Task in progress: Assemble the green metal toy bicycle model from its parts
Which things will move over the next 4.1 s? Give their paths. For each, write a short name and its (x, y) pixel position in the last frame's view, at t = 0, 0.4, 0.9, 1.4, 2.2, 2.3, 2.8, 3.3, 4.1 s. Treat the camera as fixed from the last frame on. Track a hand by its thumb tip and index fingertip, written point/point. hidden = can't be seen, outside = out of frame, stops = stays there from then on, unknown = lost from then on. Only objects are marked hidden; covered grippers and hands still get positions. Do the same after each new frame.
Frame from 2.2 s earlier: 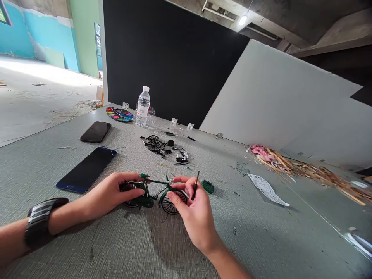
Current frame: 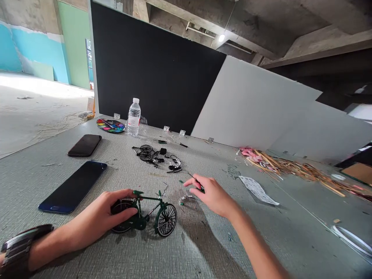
green toy bicycle: (146, 212) (146, 212) (140, 204) (135, 199) stops
small black screwdriver: (196, 183) (192, 188) (185, 188) (166, 215) (175, 194) (173, 192) (186, 191) (173, 211) (176, 215)
silver toy handlebar with green grips: (186, 200) (185, 194) (172, 195) (142, 223) (141, 222) (141, 222) (141, 222) (139, 207) (141, 212)
left hand: (136, 207)/(140, 200) (135, 205)/(136, 198) (128, 191)/(129, 187) (135, 221)/(144, 217) (133, 215)/(138, 219) (132, 213)/(138, 218) (133, 214)/(138, 218) (139, 209)/(141, 208) (140, 215)/(144, 211)
right hand: (192, 189)/(194, 193) (186, 192)/(190, 196) (176, 196)/(184, 201) (152, 222)/(165, 227) (176, 202)/(177, 206) (177, 201)/(178, 207) (182, 195)/(186, 200) (153, 213)/(167, 224) (159, 208)/(171, 225)

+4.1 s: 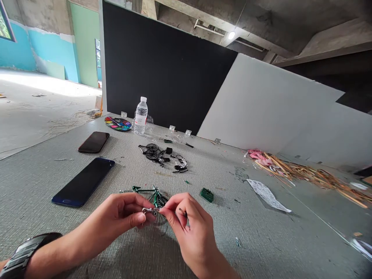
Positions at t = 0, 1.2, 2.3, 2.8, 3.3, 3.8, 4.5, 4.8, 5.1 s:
small black screwdriver: (185, 217) (189, 219) (181, 207) (184, 202) stops
left hand: (150, 214)/(153, 210) (148, 210)/(150, 212) (150, 210)/(151, 213) (147, 202)/(146, 207) (148, 202)/(149, 205) (149, 208)/(153, 202) (146, 203)/(155, 196) (145, 204)/(153, 203) (146, 203)/(154, 204)
right hand: (168, 208)/(181, 227) (168, 207)/(184, 229) (158, 210)/(178, 219) (162, 208)/(180, 216) (165, 202)/(178, 212) (170, 199)/(180, 211) (166, 206)/(179, 213) stops

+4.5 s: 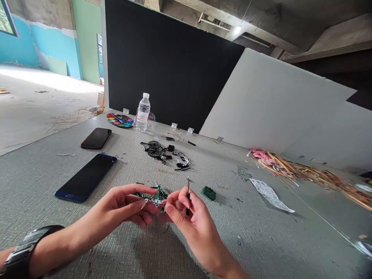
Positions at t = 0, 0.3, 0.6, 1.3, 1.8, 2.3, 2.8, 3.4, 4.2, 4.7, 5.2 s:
small black screwdriver: (188, 198) (188, 197) (188, 199) (188, 201) (188, 200) (189, 199) (183, 210) (177, 216) (200, 180) (190, 185) (195, 195)
silver toy handlebar with green grips: (155, 202) (156, 203) (156, 205) (155, 208) (155, 208) (155, 210) (154, 214) (153, 227) (146, 222) stops
left hand: (149, 201)/(158, 193) (149, 201)/(157, 201) (150, 201)/(157, 202) (151, 201)/(153, 211) (152, 203)/(153, 209) (153, 207)/(152, 210) (153, 209)/(151, 214) (157, 222)/(153, 230) (152, 223)/(150, 225) stops
right hand: (169, 204)/(183, 211) (169, 202)/(184, 211) (168, 204)/(182, 212) (167, 207)/(182, 215) (165, 206)/(181, 214) (166, 207)/(183, 216) (161, 214)/(180, 222) (160, 226)/(176, 232) (198, 179)/(190, 177) (190, 185)/(184, 182) (194, 196)/(187, 195)

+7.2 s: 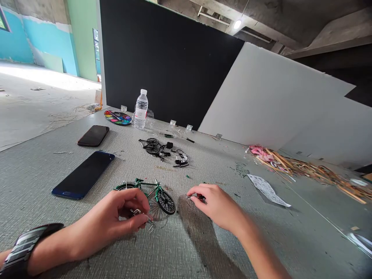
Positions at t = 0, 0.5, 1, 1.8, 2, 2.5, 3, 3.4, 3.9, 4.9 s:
small black screwdriver: (199, 198) (199, 198) (201, 199) (198, 197) (186, 211) (173, 221) (177, 221) (175, 221) (179, 216) (175, 223)
silver toy handlebar with green grips: (144, 216) (143, 216) (143, 215) (145, 211) (147, 208) (147, 208) (146, 209) (145, 206) (148, 205) (144, 202)
left hand: (150, 216)/(147, 218) (151, 217)/(147, 218) (150, 216)/(147, 216) (149, 208)/(149, 212) (149, 205)/(151, 207) (151, 205)/(149, 205) (149, 214)/(154, 204) (150, 209)/(149, 205) (148, 216)/(157, 199) (149, 206)/(146, 204)
right hand: (194, 196)/(187, 199) (195, 195)/(188, 201) (196, 195)/(187, 199) (188, 191)/(179, 193) (175, 202)/(161, 201) (162, 214)/(145, 208) (163, 211)/(148, 204) (162, 212)/(147, 205) (168, 206)/(153, 203) (163, 210)/(149, 205)

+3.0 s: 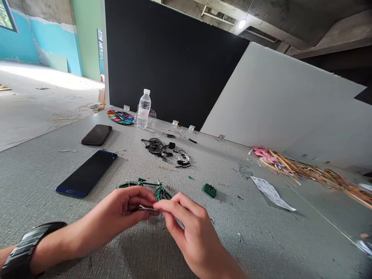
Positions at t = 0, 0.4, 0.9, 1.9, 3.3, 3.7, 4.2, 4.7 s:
small black screwdriver: (180, 222) (178, 223) (182, 218) (178, 225) (168, 213) (161, 206) (158, 206) (164, 210)
left hand: (152, 215)/(156, 204) (153, 210)/(151, 206) (151, 217)/(160, 200) (152, 206)/(148, 204) (143, 205)/(151, 205) (145, 203)/(152, 204) (146, 204)/(150, 206) (148, 204)/(149, 205)
right hand: (166, 212)/(151, 205) (165, 213)/(150, 206) (171, 207)/(156, 204) (166, 211)/(152, 206) (166, 212)/(157, 212) (167, 207)/(158, 207) (166, 209)/(157, 210) (167, 209)/(160, 214)

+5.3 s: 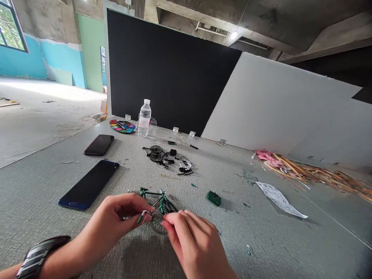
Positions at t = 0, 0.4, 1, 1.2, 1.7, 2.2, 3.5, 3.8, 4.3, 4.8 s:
small black screwdriver: (160, 219) (163, 220) (162, 220) (162, 221) (170, 223) (159, 219) (171, 225) (162, 223) (161, 225) (162, 228)
silver toy handlebar with green grips: (147, 215) (147, 213) (146, 213) (146, 214) (146, 219) (146, 209) (145, 220) (147, 218) (146, 227) (143, 238)
left hand: (150, 214)/(151, 215) (150, 213)/(152, 213) (149, 213)/(152, 213) (151, 216)/(151, 214) (145, 213)/(153, 218) (151, 213)/(150, 212) (141, 213)/(151, 218) (147, 213)/(153, 216) (143, 217)/(152, 225) (143, 223)/(155, 235)
right hand: (169, 219)/(165, 228) (173, 223)/(163, 225) (173, 225)/(161, 221) (177, 225)/(161, 210) (165, 217)/(166, 233) (173, 231)/(161, 221) (164, 217)/(164, 234) (170, 227)/(162, 236) (163, 213)/(164, 238) (160, 216)/(164, 239)

